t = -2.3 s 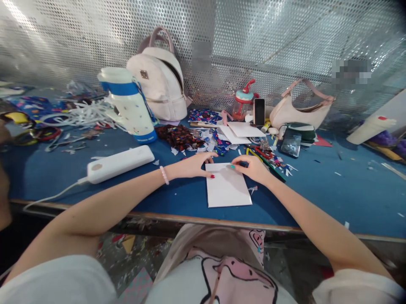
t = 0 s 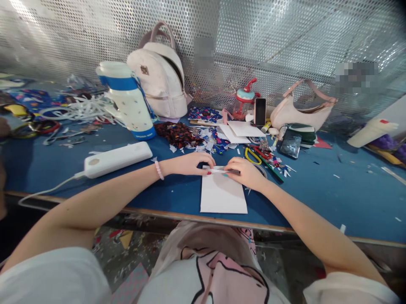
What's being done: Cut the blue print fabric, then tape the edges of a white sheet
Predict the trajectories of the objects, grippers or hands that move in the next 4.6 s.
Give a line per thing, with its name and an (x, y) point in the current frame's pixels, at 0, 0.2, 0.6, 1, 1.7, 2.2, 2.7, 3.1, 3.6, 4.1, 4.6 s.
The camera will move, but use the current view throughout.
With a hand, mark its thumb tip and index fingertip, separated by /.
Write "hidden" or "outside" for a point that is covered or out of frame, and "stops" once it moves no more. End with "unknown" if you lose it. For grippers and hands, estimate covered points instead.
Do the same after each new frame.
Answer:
left hand: (211, 174)/(211, 173) (211, 173)/(211, 173) (210, 170)/(209, 173) (206, 157)/(207, 159) (211, 172)/(209, 173) (210, 176)/(215, 172) (211, 176)/(215, 172) (210, 175)/(215, 171) stops
right hand: (225, 173)/(223, 174) (225, 173)/(223, 172) (230, 171)/(230, 172) (236, 172)/(233, 167) (240, 170)/(229, 167) (238, 171)/(229, 170) (236, 170)/(230, 171) (235, 172)/(229, 172) (233, 174)/(227, 171) (237, 169)/(229, 165) (238, 170)/(229, 165)

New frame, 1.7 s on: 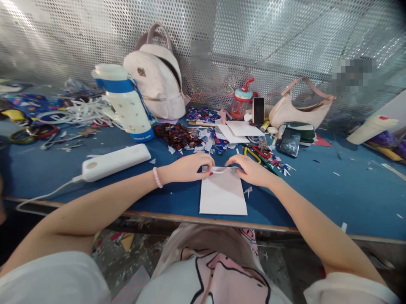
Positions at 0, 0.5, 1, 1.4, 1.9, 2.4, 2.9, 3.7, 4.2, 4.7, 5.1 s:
left hand: (210, 173)/(209, 174) (210, 177)/(214, 173) (210, 177)/(214, 173) (209, 176)/(214, 172) (210, 177)/(215, 171) (209, 177)/(214, 170) (211, 176)/(216, 169) (210, 179)/(217, 173) stops
right hand: (240, 170)/(228, 168) (237, 171)/(229, 170) (236, 170)/(229, 172) (235, 172)/(229, 172) (233, 174)/(227, 172) (236, 169)/(228, 165) stops

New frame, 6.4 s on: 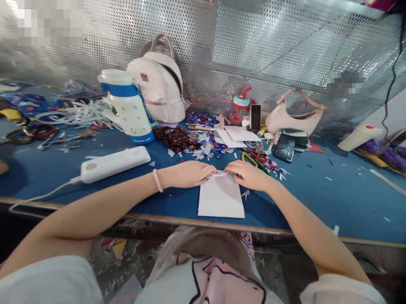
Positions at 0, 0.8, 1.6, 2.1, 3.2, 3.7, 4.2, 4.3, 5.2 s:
left hand: (206, 180)/(214, 175) (208, 179)/(214, 175) (210, 174)/(210, 172) (210, 170)/(211, 172) (232, 180)/(229, 173) unknown
right hand: (235, 175)/(223, 174) (232, 174)/(222, 173) (238, 173)/(229, 172) (233, 175)/(229, 174) (226, 172)/(227, 172) (224, 174)/(226, 174) (225, 176)/(224, 176) (224, 177)/(224, 177) (215, 176)/(214, 176)

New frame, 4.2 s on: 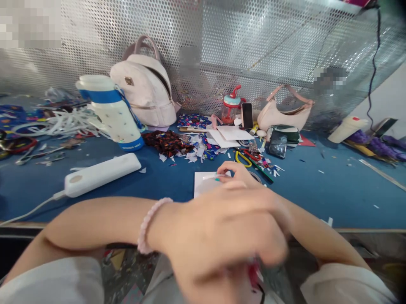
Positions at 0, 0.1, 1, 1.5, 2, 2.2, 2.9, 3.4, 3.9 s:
left hand: (246, 237)/(252, 235) (228, 198)/(232, 199) (196, 175)/(200, 178) (197, 174)/(200, 177) (200, 179)/(201, 178) (201, 178)/(201, 178) (196, 174)/(198, 175) stops
right hand: (219, 178)/(218, 177) (218, 178)/(219, 178) (209, 178)/(208, 178) (211, 178)/(210, 178) (211, 179)/(209, 178) (212, 179)/(209, 177) (211, 176)/(203, 178) stops

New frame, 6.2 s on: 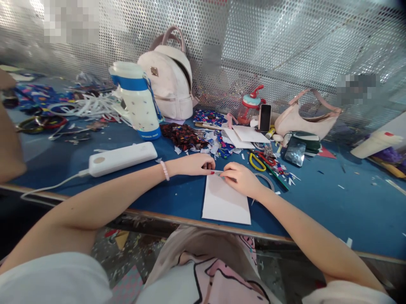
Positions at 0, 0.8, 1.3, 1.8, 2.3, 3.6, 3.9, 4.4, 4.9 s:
white sheet: (226, 198) (226, 198) (226, 198) (226, 197) (227, 198) (227, 170) (231, 162) stops
thin white tape roll: (261, 186) (260, 186) (260, 185) (259, 186) (258, 187) hidden (257, 182) (251, 186) (252, 185)
left hand: (215, 173)/(212, 172) (214, 173)/(212, 172) (214, 173)/(212, 172) (214, 173)/(212, 172) (214, 174)/(212, 173) (225, 159)/(224, 165) (223, 163)/(225, 166) (224, 163)/(226, 163) (223, 160)/(214, 169)
right hand: (224, 176)/(219, 179) (226, 175)/(221, 180) (224, 177)/(223, 179) (226, 178)/(224, 179) (232, 177)/(226, 181) (247, 164)/(242, 164) (248, 162)/(246, 167) (247, 159)/(246, 165) (248, 158)/(247, 164)

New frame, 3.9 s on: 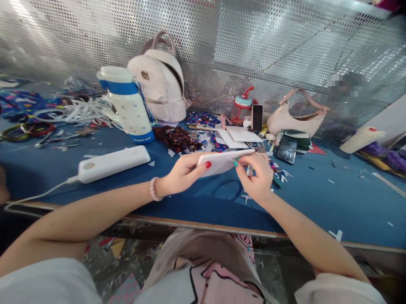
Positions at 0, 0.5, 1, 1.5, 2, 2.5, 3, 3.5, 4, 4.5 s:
thin white tape roll: (247, 180) (243, 185) (244, 184) (244, 183) (240, 179) (239, 175) (238, 176) (239, 175) (240, 172) (243, 175)
left hand: (213, 163)/(216, 166) (214, 163)/(218, 164) (214, 160)/(206, 170) (214, 162)/(207, 171) (208, 159)/(217, 156) (208, 154)/(207, 159) (208, 153)/(206, 159) (208, 152)/(207, 157) (208, 151)/(204, 158) (206, 149)/(205, 155)
right hand: (238, 161)/(236, 166) (238, 158)/(238, 164) (239, 158)/(238, 164) (239, 156)/(238, 163) (239, 156)/(238, 161) (243, 155)/(240, 158) (244, 156)/(240, 158) (245, 154)/(244, 160) stops

